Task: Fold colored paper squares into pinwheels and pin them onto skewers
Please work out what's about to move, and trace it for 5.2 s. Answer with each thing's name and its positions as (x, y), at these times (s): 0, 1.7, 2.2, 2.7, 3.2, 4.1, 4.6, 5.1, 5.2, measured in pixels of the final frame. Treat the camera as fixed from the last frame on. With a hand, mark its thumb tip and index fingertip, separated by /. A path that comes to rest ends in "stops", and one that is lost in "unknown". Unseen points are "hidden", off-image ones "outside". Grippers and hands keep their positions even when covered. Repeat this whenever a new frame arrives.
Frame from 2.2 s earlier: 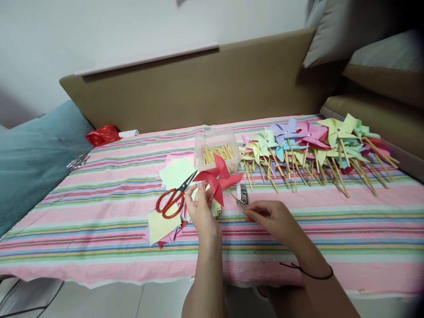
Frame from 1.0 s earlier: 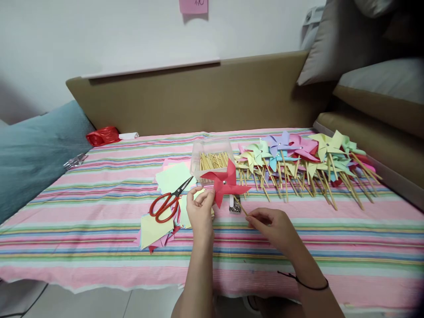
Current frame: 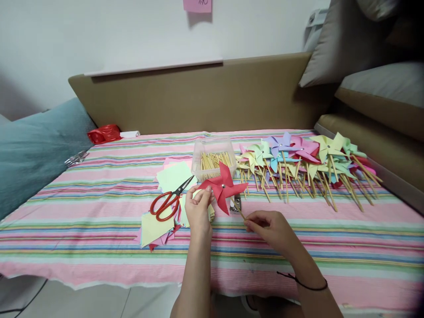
red paper pinwheel on a skewer: (223, 186) (300, 146) stops
light green paper square: hidden (193, 212) (193, 212) (193, 212) (191, 210) (226, 181) (229, 192) (234, 196) (235, 197)
small white printed box: (192, 205) (192, 205) (194, 206) (195, 207) (161, 206) (194, 207) (190, 205) stops
left hand: (211, 186)/(199, 188) (176, 192)/(171, 193) (198, 203)/(193, 197) (200, 209)/(193, 200) (173, 203)/(161, 199) (200, 213)/(190, 197) (200, 183)/(221, 187) (216, 187)/(225, 185) (225, 193)/(228, 188)

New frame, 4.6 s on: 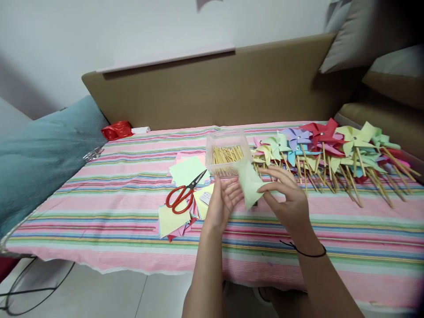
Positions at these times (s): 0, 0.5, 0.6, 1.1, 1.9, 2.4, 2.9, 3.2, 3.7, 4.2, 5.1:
light green paper square: (250, 184) (254, 187) (255, 188) (244, 181) (252, 190) (254, 190) (248, 186) (249, 190) (251, 209) stops
left hand: (217, 174)/(237, 179) (235, 179)/(242, 177) (244, 185)/(245, 180) (241, 185)/(233, 178) (256, 197)/(245, 185) (253, 191)/(242, 183) (248, 186)/(237, 179) (248, 185)/(239, 180) (244, 186)/(237, 184) (247, 189)/(248, 192) (252, 197)/(248, 195)
right hand: (266, 188)/(260, 193) (278, 188)/(269, 194) (278, 188)/(271, 195) (272, 191)/(267, 175) (262, 188)/(266, 190) (259, 190)/(266, 195) (255, 186)/(267, 173) (255, 188)/(268, 173) (252, 202)/(259, 179) stops

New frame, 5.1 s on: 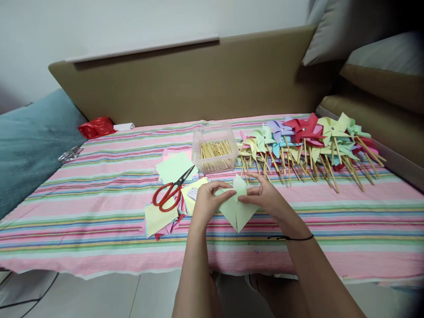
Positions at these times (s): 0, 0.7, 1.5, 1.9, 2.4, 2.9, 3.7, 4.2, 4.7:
light green paper square: (237, 202) (236, 199) (233, 194) (235, 191) (236, 188) (241, 186) stops
left hand: (236, 191)/(233, 189) (233, 185)/(226, 178) unknown
right hand: (238, 197)/(245, 174) (238, 191)/(247, 173) (235, 188)/(245, 171) (237, 185)/(249, 169) (241, 182)/(254, 169) (244, 180)/(259, 169) (243, 179)/(257, 167) (242, 180)/(256, 167) (240, 182)/(254, 169)

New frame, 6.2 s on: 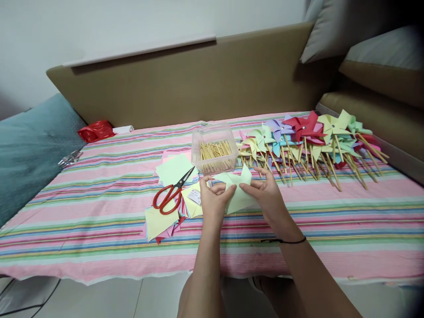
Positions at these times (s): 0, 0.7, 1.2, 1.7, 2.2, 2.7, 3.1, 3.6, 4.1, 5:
light green paper square: (238, 188) (237, 189) (231, 186) (220, 180) (226, 177) (233, 178) (234, 177) (233, 179) (240, 192) (236, 184)
left hand: (237, 184)/(214, 181) (236, 184)/(214, 181) (229, 182)/(209, 180) (215, 177)/(200, 181) (227, 178)/(205, 179) (232, 180)/(208, 181) (233, 180)/(209, 182) (233, 180)/(208, 182) (237, 190)/(219, 175) (236, 186)/(215, 177)
right hand: (241, 182)/(253, 168) (240, 184)/(251, 168) (247, 181)/(252, 168) (231, 196)/(225, 193) (234, 184)/(235, 183) (238, 180)/(257, 170) (236, 181)/(257, 166) (235, 182)/(253, 167) (240, 191)/(251, 169) (239, 183)/(255, 167)

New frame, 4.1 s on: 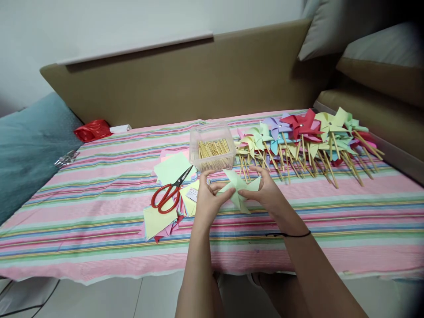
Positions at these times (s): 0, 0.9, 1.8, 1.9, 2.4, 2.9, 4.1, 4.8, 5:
light green paper square: (238, 190) (234, 182) (235, 187) (234, 188) (207, 183) (213, 185) hidden hidden hidden
left hand: (235, 188)/(216, 174) (233, 184)/(213, 176) (235, 188)/(215, 175) (234, 188)/(213, 175) (205, 183)/(183, 178) (210, 187)/(188, 181) unknown
right hand: (238, 190)/(249, 168) (237, 181)/(253, 165) (235, 187)/(249, 167) (235, 187)/(248, 167) (241, 188)/(239, 191) (244, 186)/(242, 192) unknown

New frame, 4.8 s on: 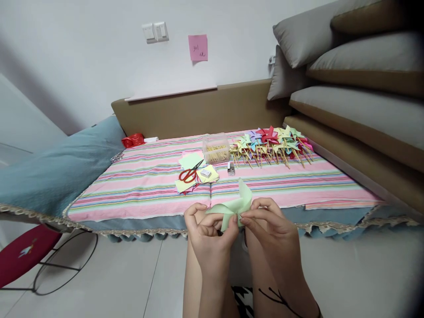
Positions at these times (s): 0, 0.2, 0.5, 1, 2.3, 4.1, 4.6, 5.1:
light green paper square: (235, 208) (235, 210) (235, 208) (242, 213) (240, 205) (245, 201) (241, 199) (234, 187)
left hand: (237, 214)/(206, 210) (237, 216)/(207, 213) (237, 216)/(209, 212) (237, 217)/(210, 209) (235, 205)/(214, 196) unknown
right hand: (242, 216)/(241, 217) (243, 217)/(241, 217) (242, 216)/(241, 216) (243, 217)/(256, 193) (242, 206)/(255, 188) (249, 198)/(257, 191) (244, 197)/(251, 190) (234, 185)/(243, 180)

